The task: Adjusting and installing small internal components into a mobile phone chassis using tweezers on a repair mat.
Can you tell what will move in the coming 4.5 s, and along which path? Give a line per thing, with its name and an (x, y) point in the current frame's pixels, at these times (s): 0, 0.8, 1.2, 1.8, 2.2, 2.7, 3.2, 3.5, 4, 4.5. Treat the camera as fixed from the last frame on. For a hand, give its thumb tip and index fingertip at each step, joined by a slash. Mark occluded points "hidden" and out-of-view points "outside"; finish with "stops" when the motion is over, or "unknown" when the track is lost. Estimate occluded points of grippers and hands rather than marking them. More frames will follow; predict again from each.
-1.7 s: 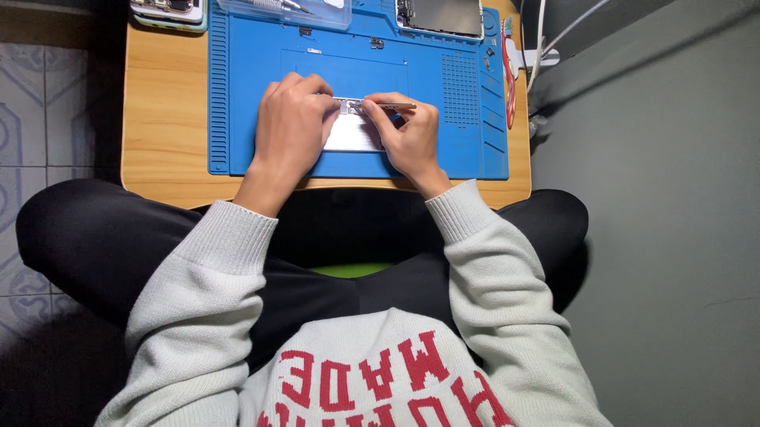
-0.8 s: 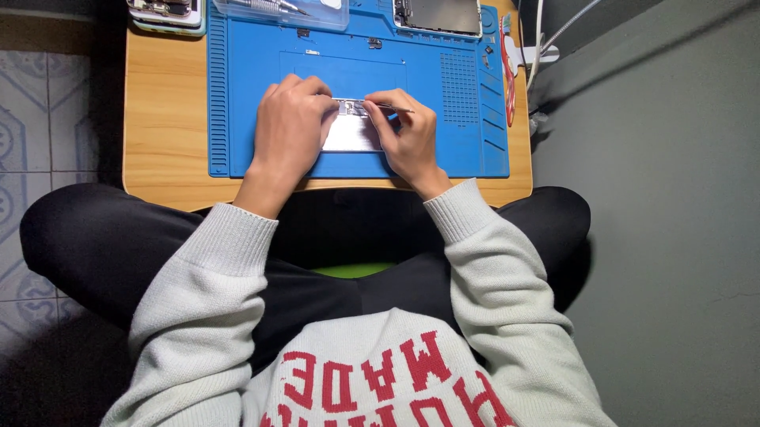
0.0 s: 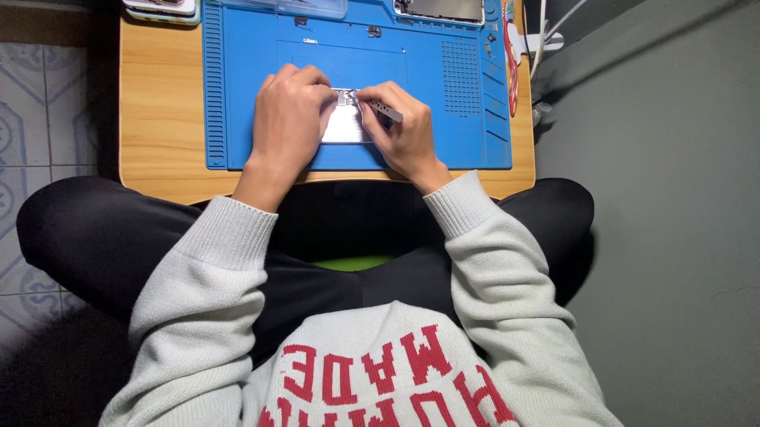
curved metal tweezers: (378, 106) (378, 107) (475, 63) (494, 59) (484, 64) (471, 70) stops
blue precision screwdriver: hidden hidden hidden outside outside outside outside (382, 37) (377, 56) (364, 65)
right hand: (361, 102)/(359, 99) (362, 103)/(358, 99) (477, 52)/(453, 42) (488, 50)/(491, 36) (473, 64)/(475, 50) outside outside (374, 41)/(389, 18) (373, 67)/(378, 34) (356, 79)/(374, 46)

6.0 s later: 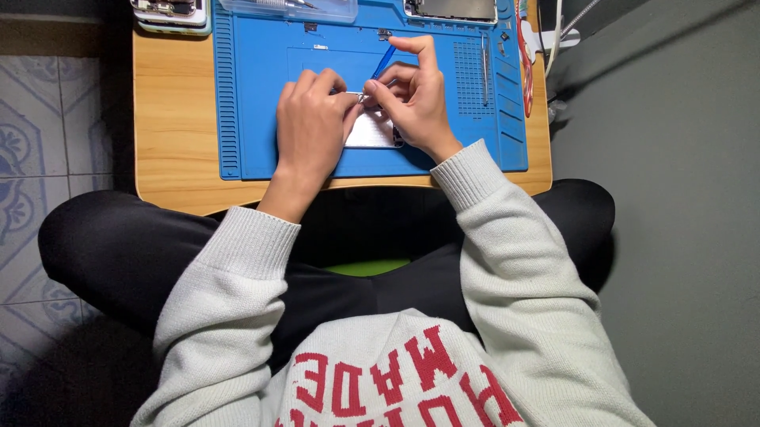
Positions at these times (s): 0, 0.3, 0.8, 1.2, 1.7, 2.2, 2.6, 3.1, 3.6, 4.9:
blue precision screwdriver: (379, 69) (380, 69) (381, 69) (380, 71) (379, 71) (382, 69) (373, 76) (372, 77) (369, 75) (366, 81)
right hand: (367, 86)/(389, 47) (368, 84)/(392, 46) (367, 85)/(391, 49) (366, 86)/(390, 48) (365, 86)/(390, 48) (372, 77)/(398, 44) (366, 85)/(384, 56) (366, 86)/(381, 57) (368, 79)/(376, 56) (360, 71)/(367, 72)

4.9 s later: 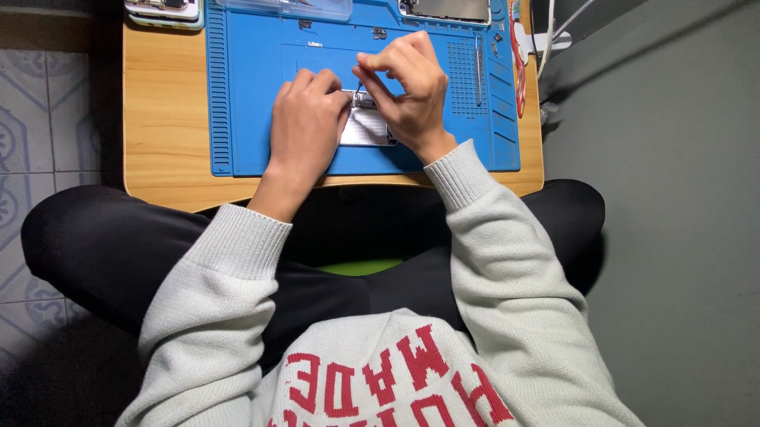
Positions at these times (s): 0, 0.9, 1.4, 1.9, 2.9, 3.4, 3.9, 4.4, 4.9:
blue precision screwdriver: (361, 76) (360, 75) (364, 76) (362, 71) (366, 80) (364, 78) (365, 79) (361, 74) (434, 37)
left hand: (348, 101)/(343, 105) (346, 103)/(344, 103) (345, 102)/(345, 98) (343, 101)/(343, 93) (340, 104)/(337, 98) (337, 104)/(330, 94) (340, 105)/(331, 93) (346, 100)/(336, 94) (336, 102)/(333, 87)
right hand: (355, 66)/(362, 67) (356, 65)/(355, 54) (353, 67)/(363, 66) (356, 68)/(355, 49) (349, 72)/(365, 75) (352, 74)/(358, 63) (352, 77)/(358, 62) (359, 69)/(359, 54) (430, 24)/(437, 25)

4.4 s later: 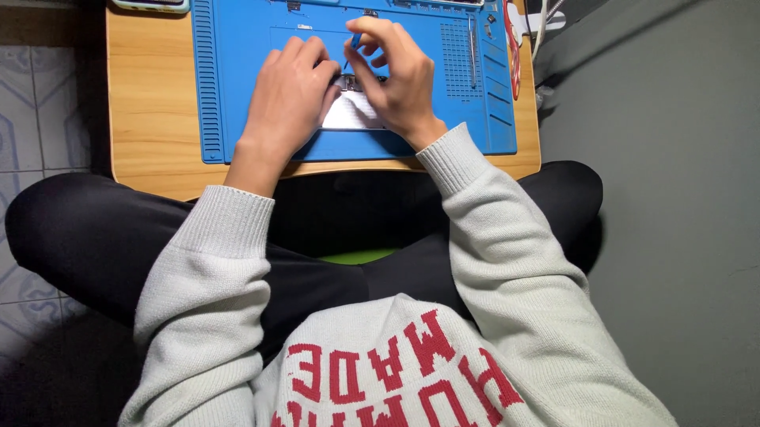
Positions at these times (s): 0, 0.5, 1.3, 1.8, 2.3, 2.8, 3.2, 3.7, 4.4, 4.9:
curved metal tweezers: (473, 53) (473, 53) (473, 53) (473, 53) (473, 53) (465, 46) (458, 39) (463, 56) (449, 67) (450, 66)
blue precision screwdriver: (351, 50) (426, 7) outside outside outside hidden hidden hidden hidden hidden
left hand: (338, 83)/(328, 77) (328, 86)/(324, 70) (303, 83)/(298, 67) (306, 86)/(312, 75) (326, 82)/(326, 82) (335, 81)/(331, 78) stops
right hand: (350, 48)/(350, 31) outside outside outside outside (471, 38)/(470, 28) (464, 37)/(453, 25) (445, 56)/(454, 67) (427, 62)/(435, 70) (428, 62)/(435, 70)

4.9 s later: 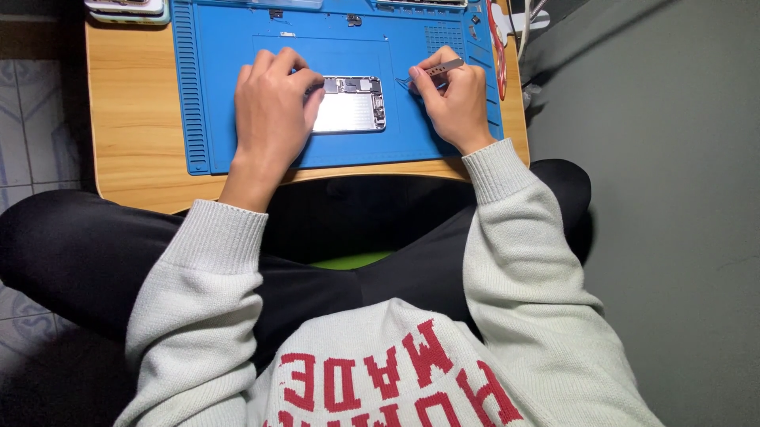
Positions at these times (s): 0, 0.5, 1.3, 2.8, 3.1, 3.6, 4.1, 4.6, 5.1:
curved metal tweezers: (433, 71) (434, 68) (414, 81) (402, 106) stops
left hand: (321, 88)/(317, 82) (325, 88)/(323, 80) (348, 99)/(345, 101) (352, 90)/(352, 93) stops
right hand: (412, 68)/(419, 75) (410, 66)/(416, 74) (389, 80)/(396, 88) (377, 103)/(378, 98) (377, 103)/(379, 100) stops

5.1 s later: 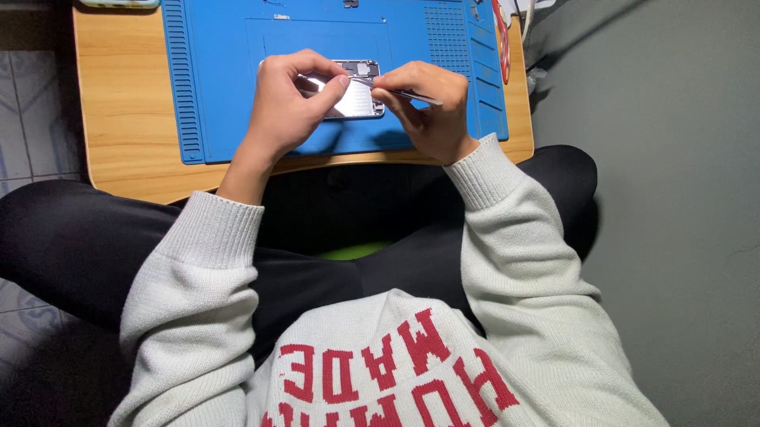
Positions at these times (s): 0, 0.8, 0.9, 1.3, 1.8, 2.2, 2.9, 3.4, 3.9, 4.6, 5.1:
curved metal tweezers: (398, 91) (399, 88) (399, 87) (401, 85) (376, 57) (358, 53) (354, 51) (359, 51) (417, 24) (462, 4) (467, 14)
left hand: (345, 77)/(349, 83) (347, 78)/(345, 84) (348, 79)/(345, 85) (342, 80)/(345, 82) (320, 78)/(315, 70) (313, 72)/(305, 64) (313, 70)/(312, 64) (313, 69)/(312, 69) (307, 70)/(307, 71) (305, 72)/(304, 73) (307, 68)/(306, 78)
right hand: (373, 93)/(377, 88) (381, 90)/(377, 87) (381, 90)/(377, 88) (384, 85)/(382, 83) (364, 50)/(363, 64) (343, 48)/(343, 62) (339, 47)/(338, 62) (343, 47)/(344, 63) (401, 14)/(397, 30) outside/(436, 14) (454, 3)/outside

